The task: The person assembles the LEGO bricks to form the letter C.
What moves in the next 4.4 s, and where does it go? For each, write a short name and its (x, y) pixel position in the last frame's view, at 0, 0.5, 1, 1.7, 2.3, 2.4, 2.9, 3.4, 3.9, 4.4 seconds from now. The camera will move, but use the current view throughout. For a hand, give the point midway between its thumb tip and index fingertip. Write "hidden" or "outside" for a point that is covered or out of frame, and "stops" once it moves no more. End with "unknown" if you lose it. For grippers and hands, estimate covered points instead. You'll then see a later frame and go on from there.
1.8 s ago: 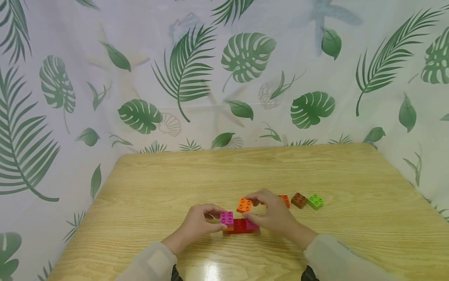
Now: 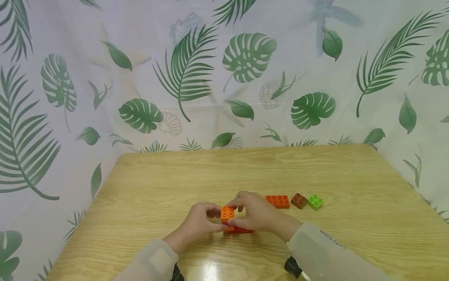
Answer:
right hand: (234, 209) (235, 209) (233, 210) (235, 209) (236, 207) (239, 206) (257, 202) (281, 198) (296, 193) (308, 191)

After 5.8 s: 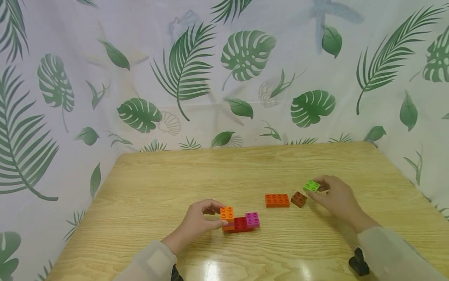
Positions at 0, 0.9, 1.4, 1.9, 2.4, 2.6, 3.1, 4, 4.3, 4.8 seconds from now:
lime green square brick: (311, 187) (254, 197) (235, 203) (227, 208) stops
right hand: (309, 183) (258, 194) (240, 200) (232, 205) (232, 206) (232, 207) (233, 206) (245, 199) (259, 194) (270, 193)

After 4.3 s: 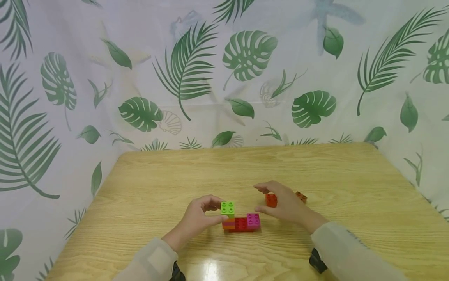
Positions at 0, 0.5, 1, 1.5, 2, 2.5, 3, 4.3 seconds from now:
long dark-orange brick: (272, 200) (272, 200) (277, 198) (273, 189) (261, 190) (247, 195) (240, 202) (240, 204)
right hand: (259, 194) (271, 193) (276, 195) (273, 187) (262, 188) (247, 193) (241, 200) (242, 201)

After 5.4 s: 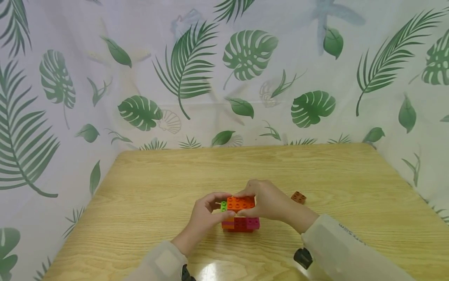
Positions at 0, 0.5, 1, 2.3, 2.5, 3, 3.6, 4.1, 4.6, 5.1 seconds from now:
brown square brick: (299, 198) (299, 198) (299, 198) (299, 198) (298, 197) (283, 196) (262, 206) (260, 209) stops
right hand: (242, 201) (242, 200) (260, 198) (296, 193) (296, 195) (284, 194) (264, 203) (260, 205) stops

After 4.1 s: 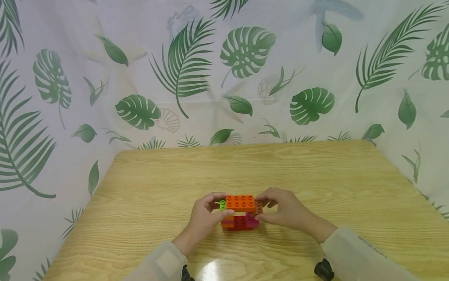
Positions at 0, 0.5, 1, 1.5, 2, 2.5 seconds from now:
left hand: (238, 197) (238, 197) (238, 198) (239, 199) (238, 199) (233, 210)

